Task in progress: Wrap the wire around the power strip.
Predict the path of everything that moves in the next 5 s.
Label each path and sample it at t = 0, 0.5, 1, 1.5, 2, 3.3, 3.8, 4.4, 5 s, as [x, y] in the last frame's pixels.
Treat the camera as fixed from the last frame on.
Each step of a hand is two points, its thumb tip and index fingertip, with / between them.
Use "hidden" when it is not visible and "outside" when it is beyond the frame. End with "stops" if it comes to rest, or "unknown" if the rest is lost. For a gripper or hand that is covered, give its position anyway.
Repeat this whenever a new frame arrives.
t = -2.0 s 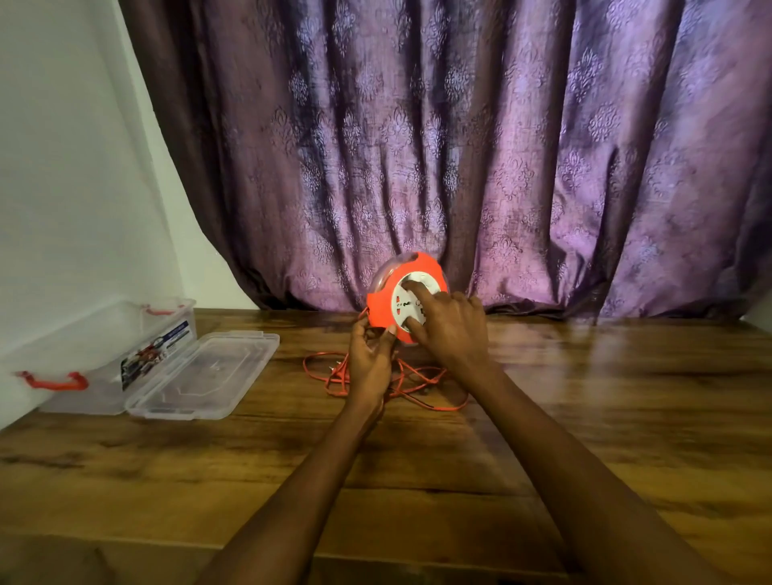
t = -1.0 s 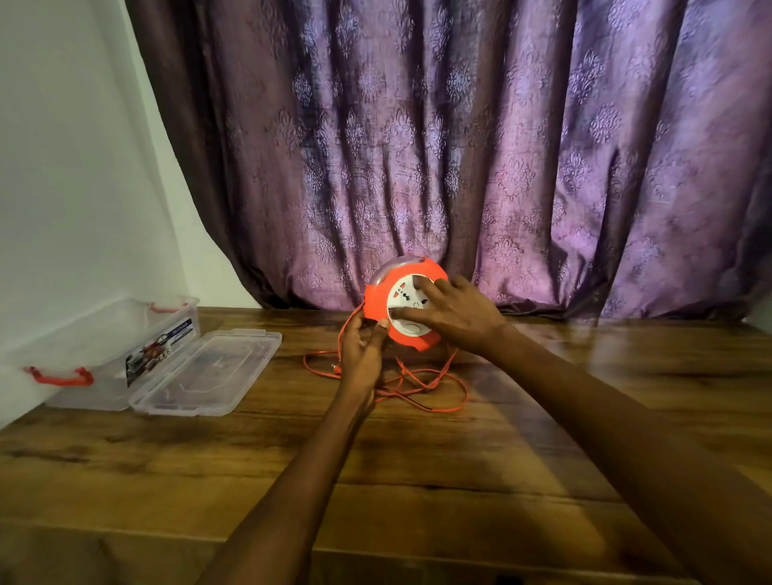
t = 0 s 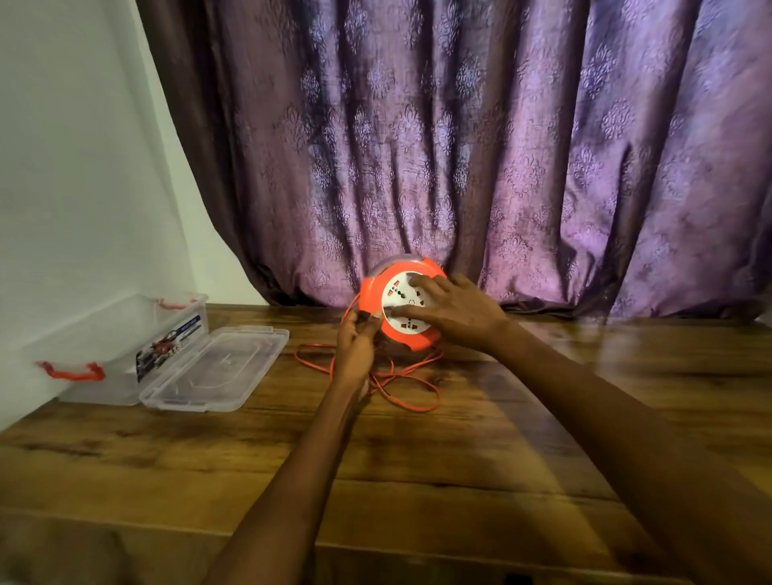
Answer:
round orange power strip reel with cord: [405, 303] [420, 288] [391, 307] [414, 295] [411, 306] [451, 336] [435, 311] [401, 280] [444, 279]
left hand: [383, 314]/[378, 300] [400, 320]/[389, 301] [366, 313]/[365, 305] [398, 322]/[383, 303] [390, 325]/[382, 310] [424, 336]/[421, 322] [403, 323]/[405, 315] [379, 313]/[380, 306] [382, 332]/[382, 328]
right hand: [433, 317]/[395, 306] [426, 274]/[420, 302] [417, 321]/[390, 304] [405, 310]/[422, 276] [426, 304]/[423, 319] [444, 240]/[436, 244] [465, 290]/[461, 292] [429, 287]/[426, 282] [472, 284]/[465, 283]

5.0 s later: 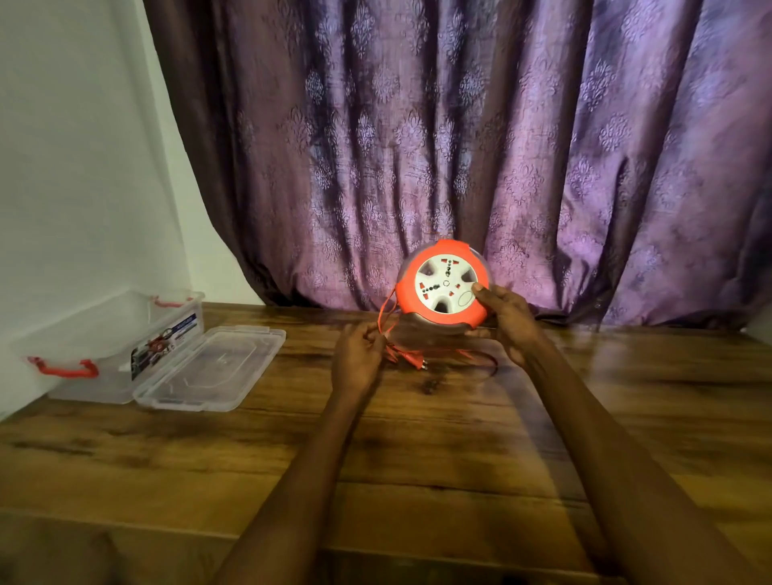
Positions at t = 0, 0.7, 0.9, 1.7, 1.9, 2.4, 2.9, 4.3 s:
round orange power strip reel with cord: [444, 283] [461, 291] [469, 288] [442, 310] [440, 319] [423, 314] [400, 313] [399, 321]
left hand: [381, 335]/[381, 330] [328, 321]/[339, 331] [320, 326]/[333, 330] [335, 319]/[339, 305] [367, 312]/[375, 322] [392, 320]/[391, 330] [378, 324]/[374, 323] [370, 324]/[373, 325]
right hand: [472, 289]/[464, 288] [485, 298]/[482, 296] [490, 296]/[489, 296] [469, 314]/[462, 313] [468, 308]/[458, 306] [450, 295]/[445, 282] [420, 343]/[399, 312] [427, 328]/[395, 321]

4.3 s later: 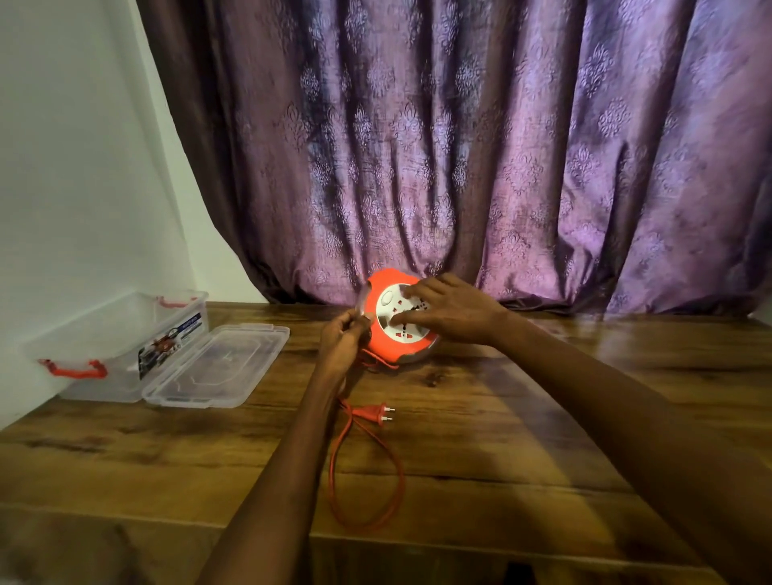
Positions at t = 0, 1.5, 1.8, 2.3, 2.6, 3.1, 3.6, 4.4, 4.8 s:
round orange power strip reel with cord: [401, 315] [458, 290] [446, 288] [435, 286] [417, 292] [414, 302] [398, 306] [400, 300] [408, 309]
left hand: [372, 319]/[374, 320] [368, 326]/[376, 339] [383, 325]/[366, 312] [410, 323]/[409, 323] [396, 318]/[393, 311] [393, 325]/[387, 317] [377, 317]/[375, 316] [377, 317]/[377, 315] [383, 318]/[385, 315]
right hand: [428, 321]/[396, 315] [446, 301]/[461, 271] [438, 304]/[448, 271] [431, 307]/[433, 271] [414, 315]/[415, 278] [423, 292]/[420, 312] [427, 318]/[391, 310] [415, 300]/[422, 312] [434, 317]/[399, 317]

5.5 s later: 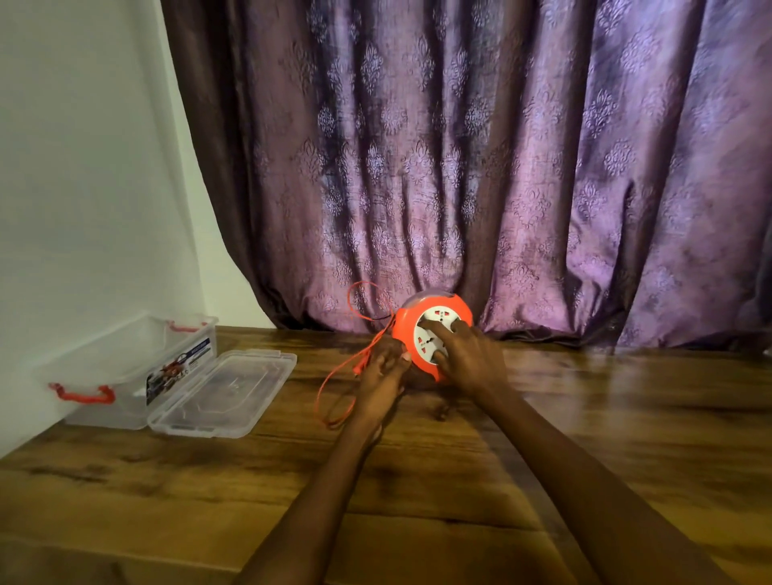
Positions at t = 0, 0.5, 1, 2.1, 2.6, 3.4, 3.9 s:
round orange power strip reel with cord: [433, 334] [452, 318] [446, 323] [455, 335] [463, 330] [468, 329] [469, 332]
left hand: [410, 356]/[411, 354] [394, 342]/[390, 318] [390, 349]/[400, 338] [372, 347]/[366, 337] [403, 362]/[389, 353] [412, 364]/[435, 371] [401, 360]/[419, 365]
right hand: [436, 357]/[423, 322] [470, 354]/[442, 321] [469, 363]/[438, 329] [471, 370]/[446, 337] [473, 363]/[453, 332] [475, 356]/[459, 321] [476, 360]/[460, 325]

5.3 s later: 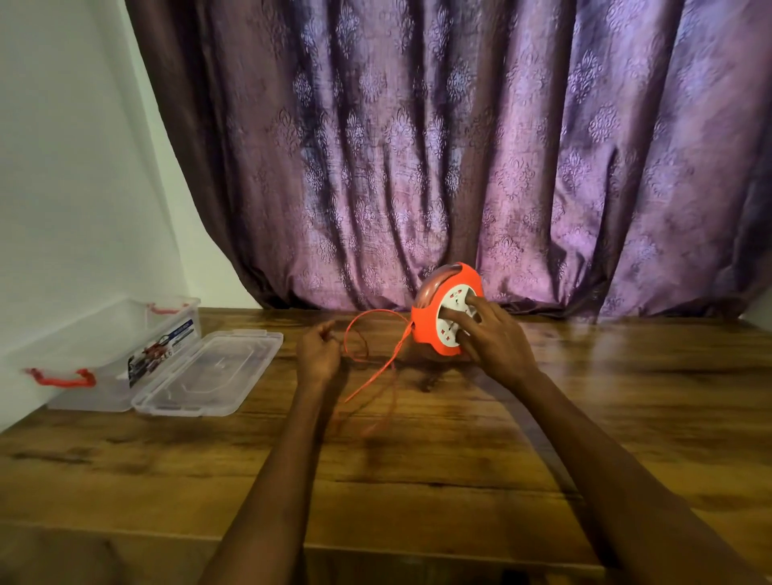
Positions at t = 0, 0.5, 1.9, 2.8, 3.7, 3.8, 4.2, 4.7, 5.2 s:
round orange power strip reel with cord: [449, 310] [452, 304] [471, 304] [425, 298] [408, 306] [398, 305] [403, 316] [416, 311] [392, 311]
left hand: [333, 339]/[338, 326] [370, 327]/[375, 337] [375, 319]/[392, 360] [410, 334]/[406, 321] [384, 336]/[374, 318] [376, 331]/[366, 318] [378, 332]/[376, 319] [395, 337]/[385, 321] [373, 325]/[368, 315]
right hand: [465, 340]/[446, 315] [463, 340]/[444, 307] [475, 329]/[459, 295] [427, 317]/[420, 282] [416, 294]/[414, 320] [412, 299]/[413, 326] [431, 338]/[395, 319] [407, 299]/[417, 310] [419, 326]/[405, 306]

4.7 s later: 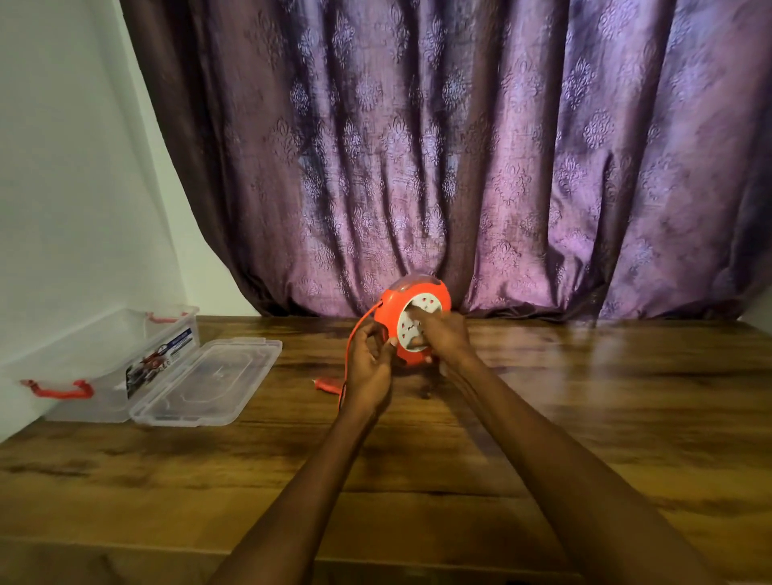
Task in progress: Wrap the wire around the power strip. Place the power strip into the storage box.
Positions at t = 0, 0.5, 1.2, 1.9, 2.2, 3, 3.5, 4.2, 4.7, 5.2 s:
round orange power strip reel with cord: [415, 317] [390, 318] [404, 318] [384, 315] [398, 326] [397, 314] [407, 324] [400, 327] [298, 349] [272, 373]
left hand: [394, 344]/[384, 328] [372, 332]/[367, 323] [387, 335]/[384, 327] [367, 331]/[365, 325] [374, 334]/[376, 323] [375, 333]/[371, 318] [381, 337]/[378, 324] [368, 335]/[369, 326] [201, 342]/[203, 344] [106, 373]/[98, 375]
right hand: [406, 306]/[416, 316] [417, 333]/[403, 313] [395, 332]/[404, 293] [412, 333]/[388, 312] [431, 331]/[397, 340] [395, 339]/[386, 305] [392, 342]/[406, 297] [431, 313]/[433, 306] [328, 331]/[327, 346] [302, 355]/[301, 372]

